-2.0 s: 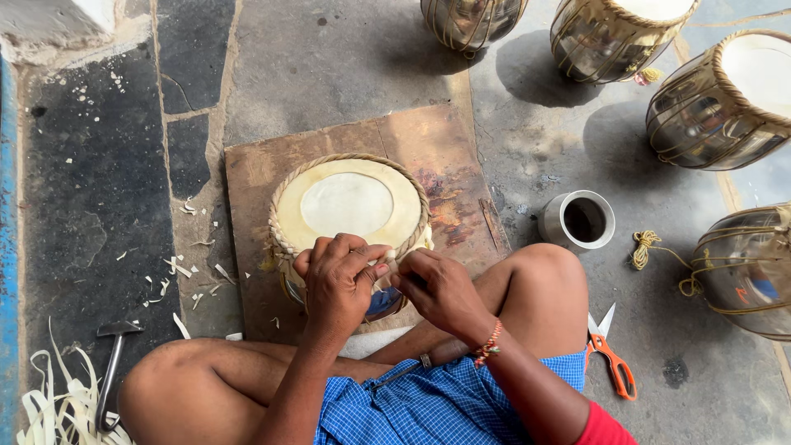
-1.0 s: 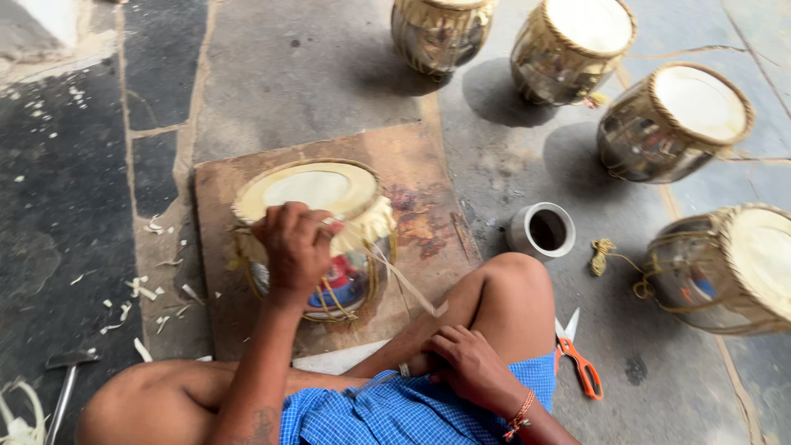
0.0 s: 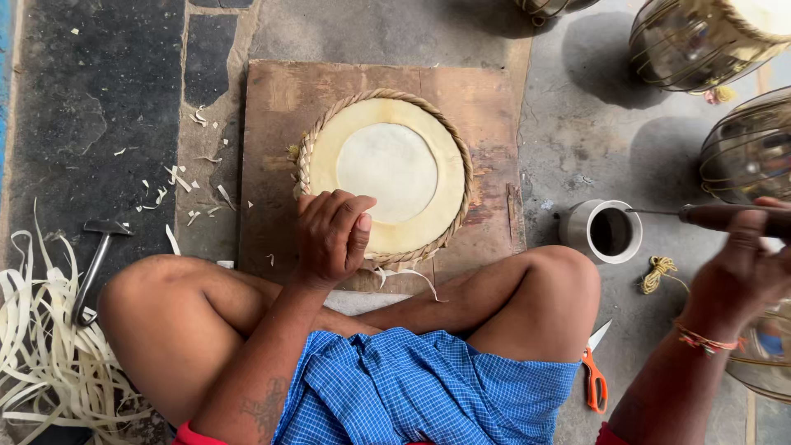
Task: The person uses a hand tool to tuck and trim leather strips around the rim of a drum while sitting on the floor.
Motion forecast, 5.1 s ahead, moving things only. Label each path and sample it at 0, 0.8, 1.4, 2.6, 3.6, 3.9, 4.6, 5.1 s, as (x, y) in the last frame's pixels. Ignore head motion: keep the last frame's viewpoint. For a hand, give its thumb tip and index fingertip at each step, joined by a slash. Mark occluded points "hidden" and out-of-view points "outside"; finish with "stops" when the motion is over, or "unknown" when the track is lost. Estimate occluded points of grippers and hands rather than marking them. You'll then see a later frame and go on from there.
wooden-handled awl: (717, 216) (443, 148) hidden (395, 211) (390, 180) stops
drum with cream head and braided rim: (386, 178) (374, 140) (384, 132) (380, 179) (372, 164) (369, 162) (381, 174) (392, 175)
wide cream leather strip: hidden hidden hidden hidden hidden hidden (379, 284) (374, 319)
left hand: (365, 215)/(369, 203) (379, 213)/(380, 182) (375, 201)/(372, 174) (377, 216)/(371, 204) (378, 219)/(374, 224) (373, 220)/(371, 219) (383, 260)/(370, 235) (374, 274)/(372, 281)
right hand: (740, 215)/(770, 208) (478, 95)/(460, 84) (337, 65)/(308, 87) (399, 149)/(396, 172) (364, 111)/(361, 111) (414, 149)/(431, 132) (373, 308)/(387, 312) (406, 320)/(394, 332)

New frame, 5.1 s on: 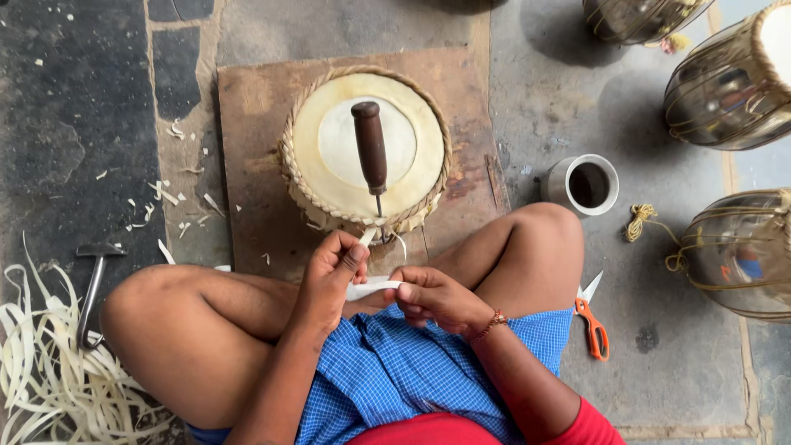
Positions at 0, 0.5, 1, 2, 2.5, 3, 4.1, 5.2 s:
wooden-handled awl: (371, 157) (371, 157) (371, 157) (371, 157) (371, 157) (366, 149) (401, 266) (401, 266)
drum with cream head and braided rim: (367, 153) (367, 153) (367, 153) (367, 153) (367, 153) (363, 152) (364, 146) (359, 134)
thin cream leather strip: (402, 247) (402, 247) (398, 238) hidden hidden hidden hidden (397, 225)
wide cream leather strip: (368, 288) (378, 272) (356, 272) (373, 265) (375, 260) (379, 261) (377, 167) (387, 136)
left hand: (362, 246)/(362, 255) (366, 248)/(364, 257) (393, 270)/(396, 259) (378, 246)/(376, 245) (384, 245)/(378, 244) (368, 224)/(392, 202) (359, 227)/(364, 194) (370, 223)/(360, 207)
right hand: (398, 284)/(389, 298) (412, 262)/(415, 265) (398, 271)/(392, 255) (403, 251)/(403, 238) (399, 240)/(402, 232) (361, 156)/(385, 108) (386, 224)/(391, 203) (485, 142)/(486, 150)

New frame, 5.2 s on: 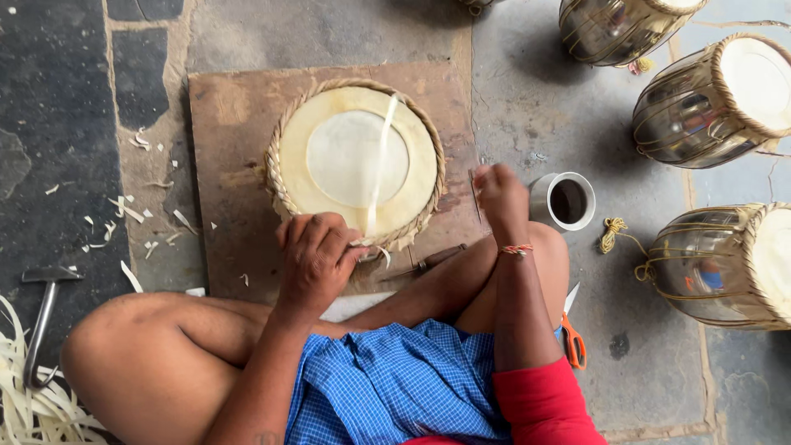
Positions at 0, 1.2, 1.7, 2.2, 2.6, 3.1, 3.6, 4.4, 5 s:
wooden-handled awl: (430, 262) hidden (428, 336) (575, 286) (606, 199) (618, 158) (447, 172) (362, 208) (369, 178)
drum with cream head and braided rim: (356, 167) (361, 174) (361, 174) (361, 174) (361, 174) (364, 187) (361, 184) stops
left hand: (366, 258)/(357, 242) (368, 251)/(362, 235) (366, 251)/(363, 231) (365, 255)/(361, 235) (371, 261)/(366, 241) (391, 240)/(375, 232) (384, 226)/(372, 229) (360, 218)/(352, 226) (358, 233)/(344, 229)
right hand: (477, 174)/(476, 181) (473, 204)/(461, 193) (439, 354)/(452, 328) (584, 295)/(543, 264) (597, 200)/(616, 188) (655, 140)/(682, 119) (484, 118)/(466, 128) (319, 129)/(303, 133) (406, 258)/(416, 258)

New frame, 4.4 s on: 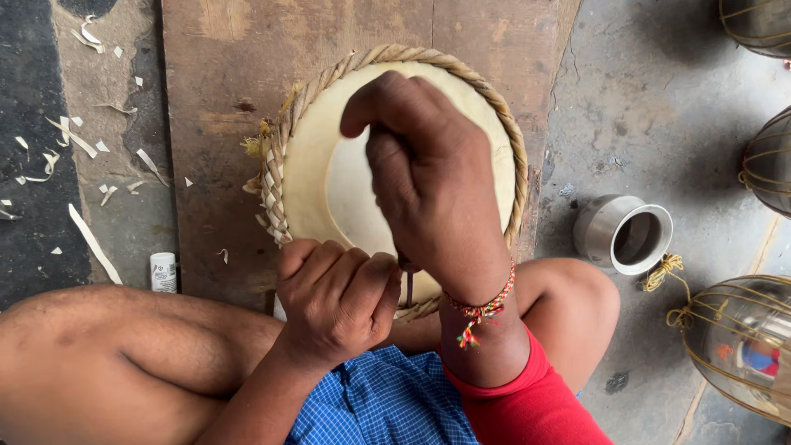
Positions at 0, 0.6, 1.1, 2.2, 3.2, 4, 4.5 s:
wooden-handled awl: (408, 257) (428, 215) (428, 215) (428, 215) (428, 215) (437, 223) (444, 220)
drum with cream head and braided rim: (393, 179) (390, 177) (405, 169) stops
wide cream leather strip: (444, 190) (444, 190) hidden (394, 304) (405, 318) (409, 338) hidden
left hand: (397, 259)/(384, 268) (392, 286)/(373, 274) (404, 324)/(402, 317) (380, 306)/(391, 303) (389, 303)/(391, 301) (396, 304)/(399, 303) (406, 300)/(382, 302)
right hand: (375, 138)/(348, 143) (447, 327)/(459, 325) (413, 333)/(431, 336) (402, 336)/(397, 326) (477, 261)/(524, 218) (415, 233)/(484, 151) (439, 222)/(504, 129)

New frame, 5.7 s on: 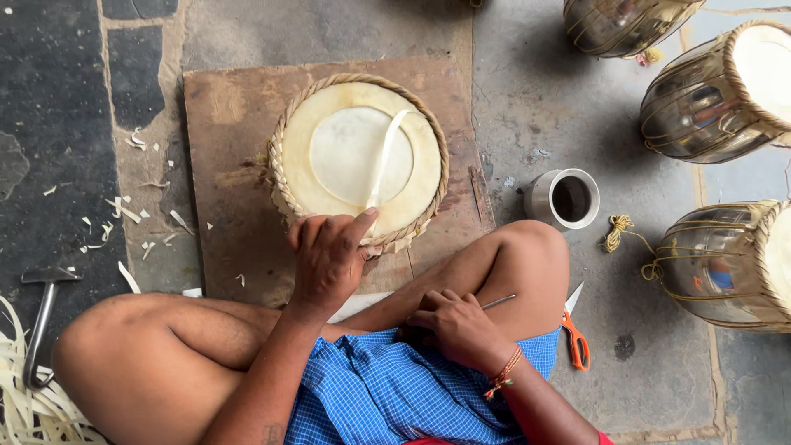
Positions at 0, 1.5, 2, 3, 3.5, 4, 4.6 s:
wooden-handled awl: (445, 324) (441, 312) (433, 306) (445, 214) (463, 299) (448, 248) (432, 307)
drum with cream head and braided rim: (358, 164) (349, 177) (349, 169) (340, 157) (340, 168) (340, 169) (337, 176)
thin cream leather strip: (409, 257) (398, 208) (386, 208) stops
left hand: (362, 239)/(374, 209) (383, 257)/(383, 248) (387, 263)/(385, 241) (387, 252)/(383, 233) (386, 265)/(371, 254) (380, 256)/(370, 253) (378, 258)/(366, 248)
right hand: (422, 337)/(406, 321) (422, 196)/(427, 190) (444, 329)/(424, 292) (487, 223)/(520, 191) (476, 336)/(457, 284) (470, 272)/(431, 239) (433, 333)/(426, 287)

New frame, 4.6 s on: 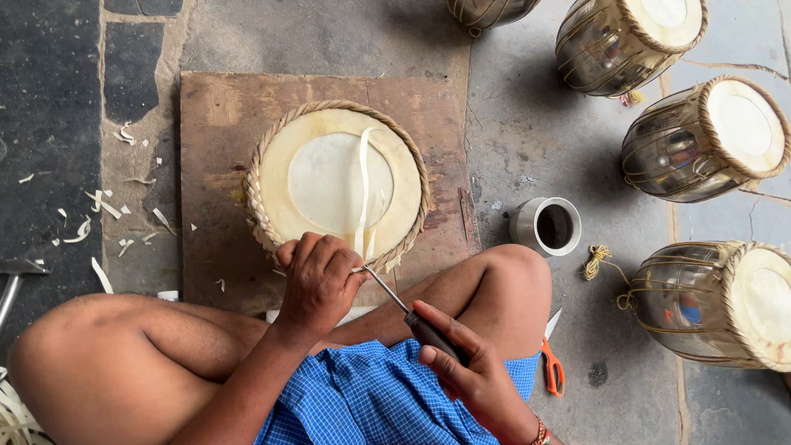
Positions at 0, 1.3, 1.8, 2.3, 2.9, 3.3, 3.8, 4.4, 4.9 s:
wooden-handled awl: (420, 328) (411, 338) (411, 338) (400, 320) (401, 319) (402, 317) (403, 317) (418, 312) (390, 361)
drum with cream head and braided rim: (339, 189) (350, 190) (350, 190) (350, 190) (350, 190) (350, 190) (350, 190) (354, 185) (358, 184)
wide cream leather strip: (365, 192) (390, 280) (396, 264) (351, 209) (362, 214) (363, 213) (372, 216) (382, 220) (380, 226)
left hand: (370, 273)/(360, 263) (371, 252)/(381, 247) (404, 304)/(391, 291) (346, 241)/(330, 248) (351, 246)/(339, 252) (353, 249)/(341, 255) (356, 245)/(346, 251) (373, 255)/(360, 250) (362, 271)/(361, 254)
right hand: (420, 354)/(415, 306) (404, 298)/(396, 294) (416, 299)/(404, 277) (386, 354)/(393, 286) (397, 347)/(390, 287) (399, 347)/(390, 287) (399, 345)/(392, 286) (416, 339)/(415, 296) (388, 367)/(373, 352)

